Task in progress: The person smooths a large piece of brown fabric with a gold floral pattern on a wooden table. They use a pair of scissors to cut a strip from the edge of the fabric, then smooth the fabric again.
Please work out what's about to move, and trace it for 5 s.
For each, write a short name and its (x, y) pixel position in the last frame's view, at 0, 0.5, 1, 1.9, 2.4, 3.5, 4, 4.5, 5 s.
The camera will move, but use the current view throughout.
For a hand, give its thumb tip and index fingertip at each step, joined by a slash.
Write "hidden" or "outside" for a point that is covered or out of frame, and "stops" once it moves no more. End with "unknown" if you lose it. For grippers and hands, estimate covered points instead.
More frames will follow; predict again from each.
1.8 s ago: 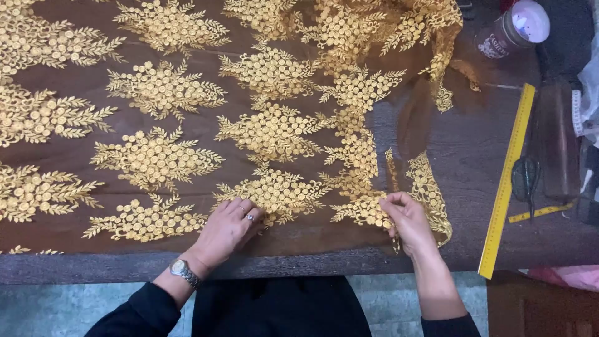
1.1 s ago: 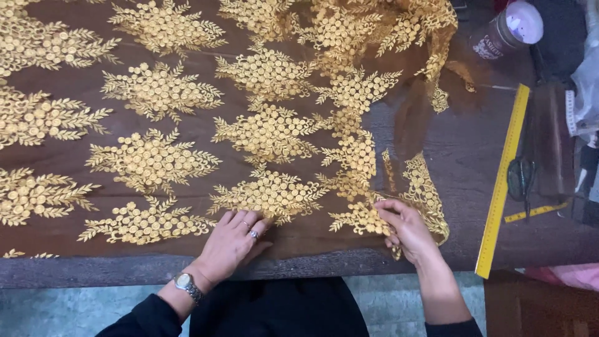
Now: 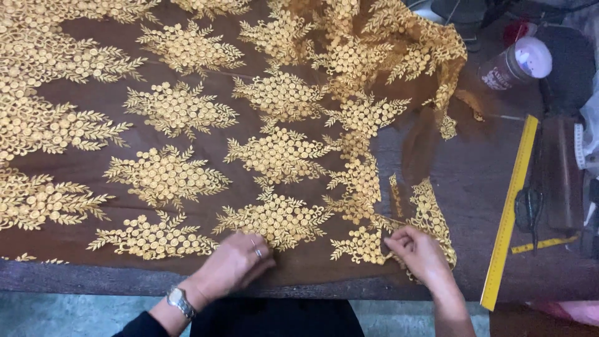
brown fabric with gold floral embroidery: (234, 138) (232, 133) (237, 108) (240, 91) (238, 98) (220, 108) (228, 110) (237, 112) (238, 115)
left hand: (274, 259)/(268, 260) (268, 260)/(274, 221) (245, 100)/(240, 77) (261, 71)/(252, 50) (283, 90)/(282, 67) (258, 109)/(256, 80) (305, 139)/(302, 110) (284, 111)/(277, 88) (273, 118)/(266, 89)
right hand: (388, 243)/(393, 242) (333, 229)/(338, 199) (407, 57)/(411, 47) (327, 48)/(323, 39) (396, 109)/(414, 100) (272, 146)/(278, 118) (304, 121)/(311, 99) (350, 107)/(360, 90) (370, 128)/(382, 109)

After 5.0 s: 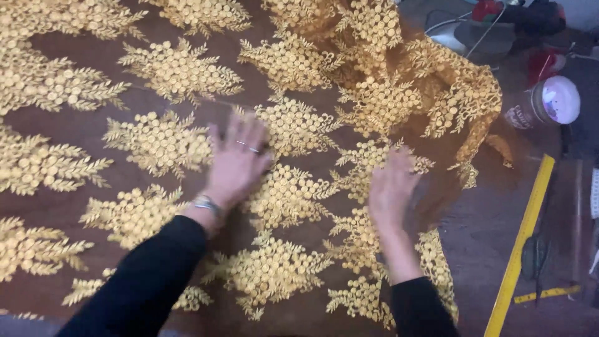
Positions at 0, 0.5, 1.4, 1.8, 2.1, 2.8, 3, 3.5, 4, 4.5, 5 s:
brown fabric with gold floral embroidery: (234, 150) (229, 175) (211, 173) (208, 174) (205, 180) (171, 182) (169, 182) (169, 183) (156, 190) (148, 193) (157, 189)
left hand: (273, 155)/(266, 122) (266, 237)/(263, 200) (202, 265)/(188, 229) (123, 308)/(115, 294) (120, 319)/(119, 311) (126, 280)/(130, 274) (121, 281)/(122, 276) (123, 280)/(118, 273) (103, 287)/(107, 284) outside (102, 299)/(92, 294)
right hand: (378, 168)/(392, 148) (357, 232)/(372, 209) (323, 259)/(333, 229) (333, 260)/(344, 230) (331, 259)/(340, 229) (177, 324)/(181, 301) (201, 296)/(197, 291) (204, 273)/(201, 264) (174, 301)/(173, 293) outside/(173, 335) (151, 317)/(152, 303)

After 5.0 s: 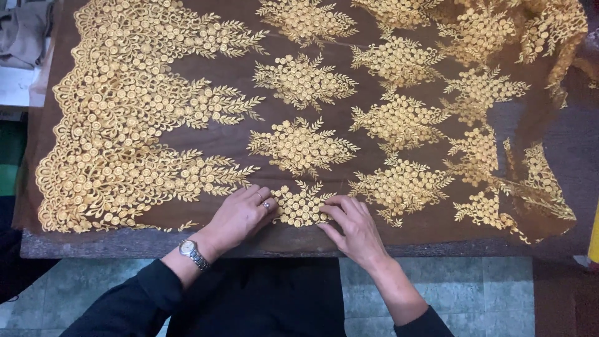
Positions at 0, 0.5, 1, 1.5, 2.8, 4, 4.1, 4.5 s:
brown fabric with gold floral embroidery: (320, 110) (321, 111) (321, 111) (325, 108) (327, 111) (350, 104) (349, 104) (355, 103)
left hand: (276, 213)/(268, 210) (287, 213)/(281, 214) (289, 222)/(282, 222) (300, 180)/(300, 164) (360, 194)/(364, 155) (385, 188)/(385, 156) stops
right hand: (320, 225)/(320, 212) (315, 225)/(316, 212) (321, 222)/(320, 220) (327, 171)/(325, 157) (576, 174)/(578, 177) (548, 176)/(554, 164) (521, 186)/(526, 178) (542, 170)/(537, 189)

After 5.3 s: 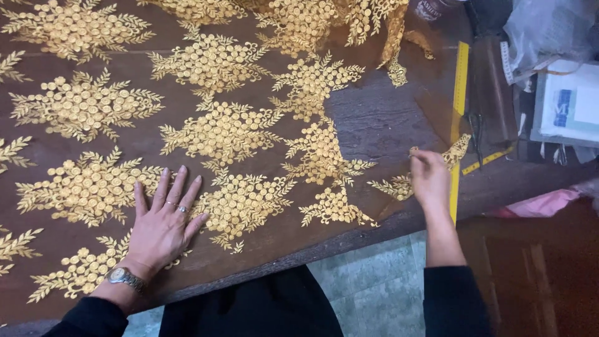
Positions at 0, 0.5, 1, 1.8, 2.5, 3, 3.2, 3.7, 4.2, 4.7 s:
brown fabric with gold floral embroidery: (164, 122) (166, 123) (167, 126) (166, 129) (167, 127) (166, 128) (166, 126) (168, 125) (167, 122) (185, 128)
right hand: (414, 159)/(413, 153) (398, 186)/(403, 195) (424, 176)/(418, 167) (431, 210)/(427, 202) (460, 184)/(466, 183) (438, 179)/(443, 183) (410, 181)/(402, 194) (409, 185)/(412, 185) (437, 196)/(437, 198) (478, 144)/(483, 136)

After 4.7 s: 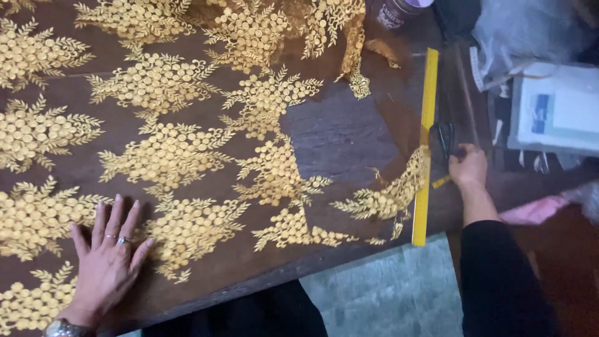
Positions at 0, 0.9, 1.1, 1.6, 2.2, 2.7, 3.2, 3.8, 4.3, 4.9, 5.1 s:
brown fabric with gold floral embroidery: (131, 150) (131, 150) (145, 152) (152, 143) (158, 140) (152, 141) (190, 136) (170, 139) stops
large dark-handled scissors: (443, 129) (480, 138) (532, 149) (427, 274) (369, 319) (349, 300) (392, 300) (539, 205) (560, 138) (479, 151) (477, 148)
narrow strip of gold-embroidered fabric: hidden hidden hidden (362, 239) (361, 236) (361, 235) (372, 197) (446, 99) (451, 45) (351, 76) (327, 83)
left hand: (152, 244)/(137, 203) (280, 234)/(281, 223) (329, 246)/(327, 232) (347, 249)/(343, 243) (353, 239)/(358, 230) (349, 238)/(357, 230) (390, 203)/(394, 207) outside outside (373, 111)/(379, 67) (344, 172)/(350, 142)
right hand: (453, 155)/(459, 147) (473, 164)/(489, 146) (490, 175)/(520, 166) (406, 292)/(414, 286) (350, 328)/(348, 330) (326, 299)/(325, 307) (368, 311)/(366, 314) (464, 208)/(457, 208) (460, 143)/(454, 154) (440, 163)/(448, 162) (438, 164)/(450, 159)

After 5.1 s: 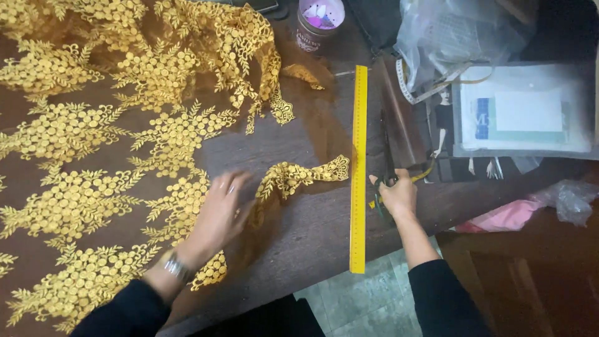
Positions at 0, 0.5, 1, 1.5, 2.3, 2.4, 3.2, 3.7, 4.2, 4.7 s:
brown fabric with gold floral embroidery: (108, 159) (108, 159) (108, 159) (108, 159) (22, 226) (27, 223) (55, 212) (61, 211) (60, 208) (45, 210)
large dark-handled scissors: (387, 167) (390, 165) (389, 163) (366, 186) stops
left hand: (253, 203)/(254, 172) (171, 237)/(165, 214) (187, 244)/(183, 220) (202, 241)/(193, 211) (207, 248)/(192, 214) (206, 249)/(191, 214) (209, 247)/(196, 214) (209, 246)/(196, 214) (208, 246)/(195, 214) (203, 245)/(187, 212)
right hand: (376, 181)/(389, 174) (391, 179)/(407, 162) (389, 177)/(405, 164) (318, 182)/(320, 190) (360, 208)/(367, 212) (360, 224)/(370, 231) (389, 157)/(388, 162) (401, 175)/(399, 172) (385, 198)/(391, 202) (399, 201)/(403, 199)

